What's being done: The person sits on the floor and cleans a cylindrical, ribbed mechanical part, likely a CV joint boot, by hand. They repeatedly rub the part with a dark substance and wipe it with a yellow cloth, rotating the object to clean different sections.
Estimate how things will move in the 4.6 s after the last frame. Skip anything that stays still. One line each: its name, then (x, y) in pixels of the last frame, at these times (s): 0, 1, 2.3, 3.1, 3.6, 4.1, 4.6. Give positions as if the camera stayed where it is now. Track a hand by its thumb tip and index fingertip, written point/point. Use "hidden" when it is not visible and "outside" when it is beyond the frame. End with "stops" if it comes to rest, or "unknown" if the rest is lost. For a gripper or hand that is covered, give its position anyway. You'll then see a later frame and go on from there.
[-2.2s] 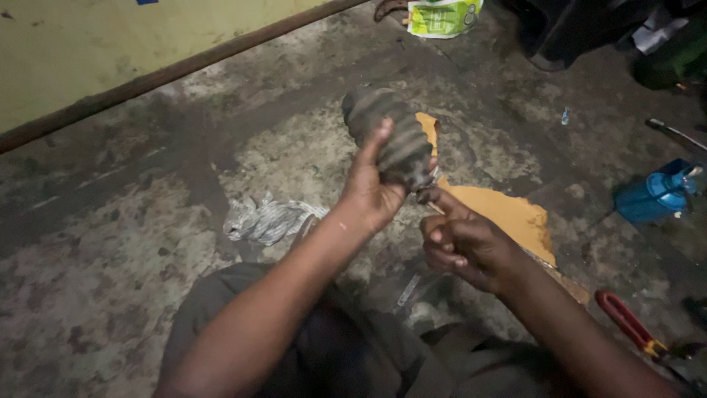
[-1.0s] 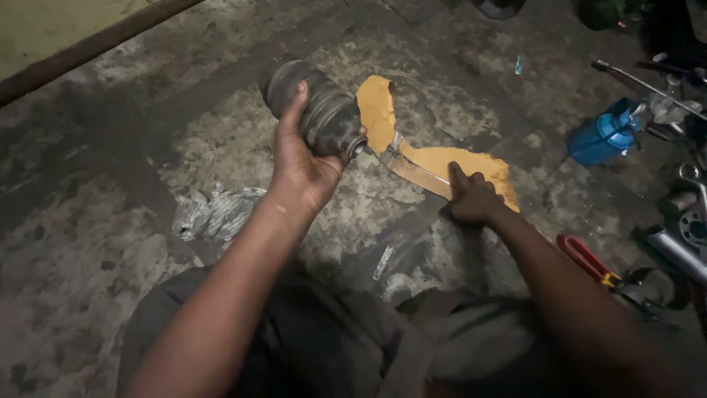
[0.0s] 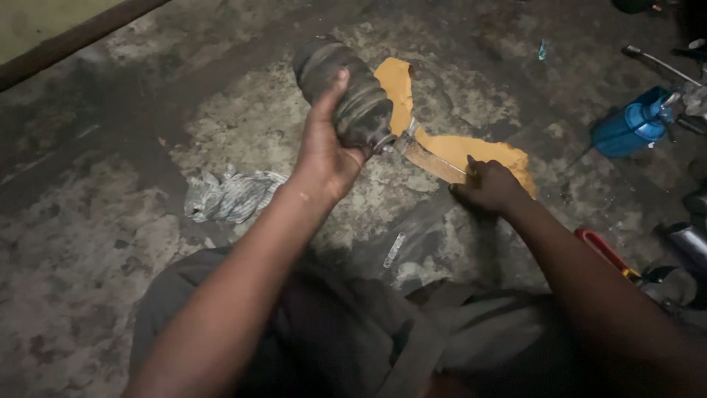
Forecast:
ribbed rubber CV boot: (345, 94) (411, 132) (389, 120) (401, 169) (387, 143) (376, 130) (379, 135)
left hand: (340, 74)/(353, 79) (412, 171)/(407, 99) (383, 146)/(375, 87) (400, 211)/(404, 141) (401, 182)/(391, 110) (390, 164)/(376, 97) (401, 154)/(379, 97)
right hand: (454, 190)/(473, 162) (492, 139)/(485, 101) (444, 165)/(439, 131) (447, 172)/(437, 161) (439, 180)/(423, 147) (418, 202)/(404, 153) (399, 209)/(397, 163)

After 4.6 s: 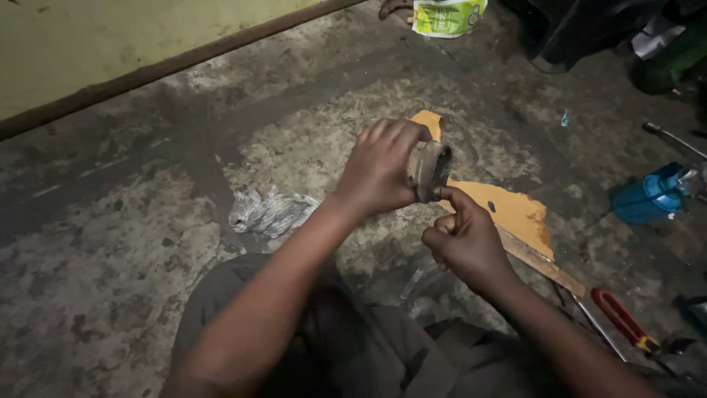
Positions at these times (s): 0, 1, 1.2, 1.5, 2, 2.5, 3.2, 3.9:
ribbed rubber CV boot: (420, 168) (438, 150) (433, 154) (384, 114) (414, 127) (440, 179) (442, 174) (442, 173)
left hand: (437, 187)/(425, 137) (441, 168)/(449, 135) (426, 181)/(427, 127) (405, 136)/(360, 89) (429, 151)/(394, 95) (440, 152)/(452, 160) (438, 145)/(449, 153) (441, 144)/(448, 153)
right hand: (428, 235)/(430, 196) (538, 202)/(486, 174) (557, 208)/(494, 170) (495, 201)/(533, 140) (448, 219)/(471, 197) (451, 220)/(468, 203) (481, 230)/(482, 202) (474, 256)/(478, 212)

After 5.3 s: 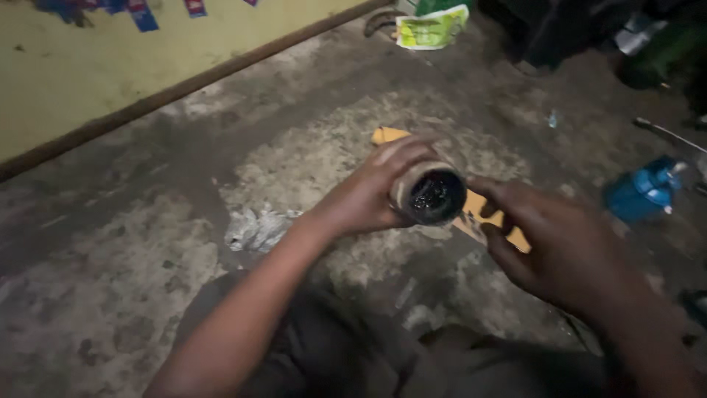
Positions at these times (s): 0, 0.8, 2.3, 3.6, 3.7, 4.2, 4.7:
ribbed rubber CV boot: (425, 188) (416, 198) (425, 172) (398, 179) (393, 177) (411, 165) (408, 173)
left hand: (429, 223)/(442, 151) (395, 198)/(438, 175) (425, 191)/(428, 154) (355, 142)/(406, 154) (350, 141)/(397, 154) (359, 133)/(417, 150) (395, 144)/(415, 152)
right hand: (489, 243)/(469, 178) (448, 230)/(442, 215) (412, 244)/(399, 195) (408, 259)/(403, 215) (402, 261)/(410, 209) (414, 245)/(419, 258) (411, 260)/(390, 216)

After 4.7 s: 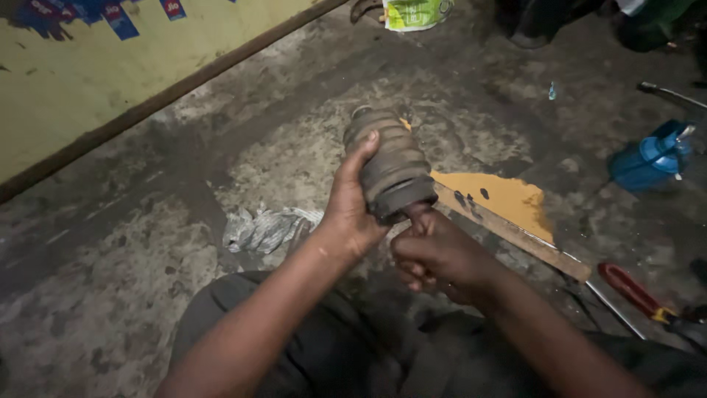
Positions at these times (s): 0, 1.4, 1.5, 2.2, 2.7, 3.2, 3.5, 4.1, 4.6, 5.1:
ribbed rubber CV boot: (389, 164) (411, 161) (405, 178) (430, 165) (408, 175) (396, 162) (376, 150) (378, 146) (390, 153) (391, 154)
left hand: (371, 135)/(395, 140) (392, 139)/(404, 129) (401, 145)/(393, 134) (361, 125)/(406, 131) (409, 155)/(411, 142) (352, 134)/(400, 130) (329, 122)/(375, 115) (344, 108)/(378, 112) (366, 113)/(394, 118) (372, 114)/(399, 117)
right hand: (398, 253)/(376, 208) (428, 232)/(431, 235) (423, 251)/(421, 242) (427, 247)/(463, 262) (413, 269)/(416, 275) (433, 240)/(417, 195) (461, 239)/(444, 191) (533, 218)/(535, 182) (512, 225)/(517, 210) (532, 218)/(516, 209)

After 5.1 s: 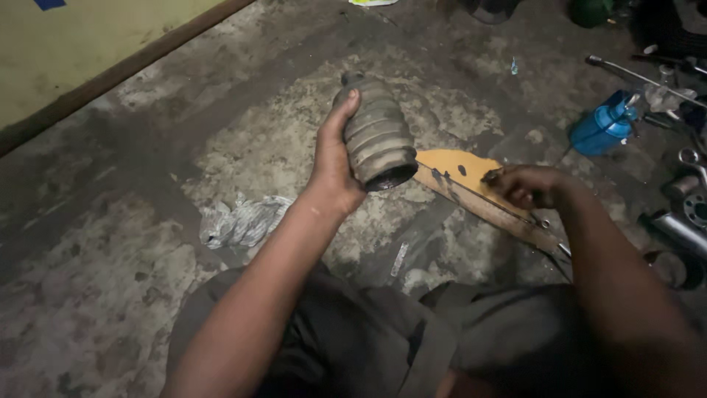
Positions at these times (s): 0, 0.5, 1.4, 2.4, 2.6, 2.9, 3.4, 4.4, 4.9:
ribbed rubber CV boot: (376, 133) (416, 133) (397, 103) (386, 150) (386, 152) (389, 148) (383, 130) (387, 116) (387, 128)
torn yellow cardboard piece: (452, 172) (443, 174) (451, 201) stops
left hand: (355, 91)/(380, 94) (413, 101)/(423, 106) (365, 65)/(393, 82) (370, 114)/(358, 134) (373, 118)/(370, 130) (375, 118)/(358, 129) (344, 99)/(377, 99) (335, 99)/(371, 90) (377, 115)/(380, 109)
right hand: (503, 190)/(486, 183) (492, 194)/(505, 194) (509, 168)/(503, 120) (419, 201)/(408, 180) (415, 197)/(414, 190) (415, 199)/(422, 199) (383, 205)/(385, 186) (390, 178)/(392, 170) (419, 166)/(418, 156)

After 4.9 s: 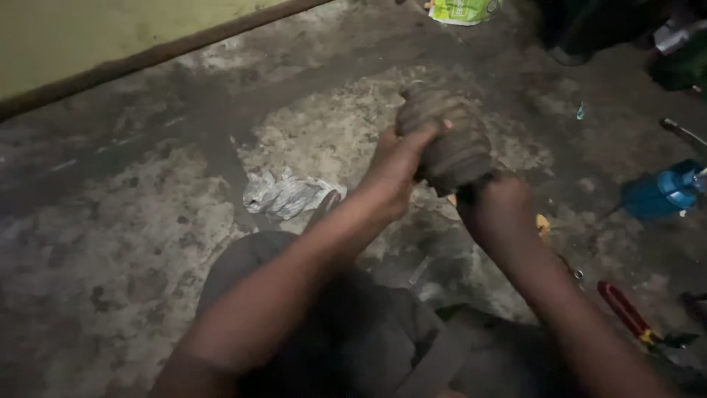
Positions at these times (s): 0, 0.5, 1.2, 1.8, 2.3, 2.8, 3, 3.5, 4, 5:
ribbed rubber CV boot: (445, 140) (517, 154) (491, 147) (511, 175) (517, 218) (494, 150) (494, 156) (491, 146) (506, 148) (456, 127)
left hand: (440, 125)/(443, 122) (508, 139)/(516, 131) (494, 146)/(489, 145) (510, 169)/(514, 142) (519, 182)/(484, 127) (498, 150)/(502, 140) (495, 153)/(491, 146) (512, 158)/(494, 150) (511, 164)/(499, 147) (448, 118)/(460, 128)
right hand: (464, 186)/(465, 177) (487, 212)/(491, 189) (471, 208)/(477, 192) (478, 229)/(487, 202) (465, 227)/(471, 219) (460, 228)/(473, 199) (458, 232)/(464, 217) (470, 217)/(473, 209) (481, 226)/(502, 246) (561, 197)/(555, 170)

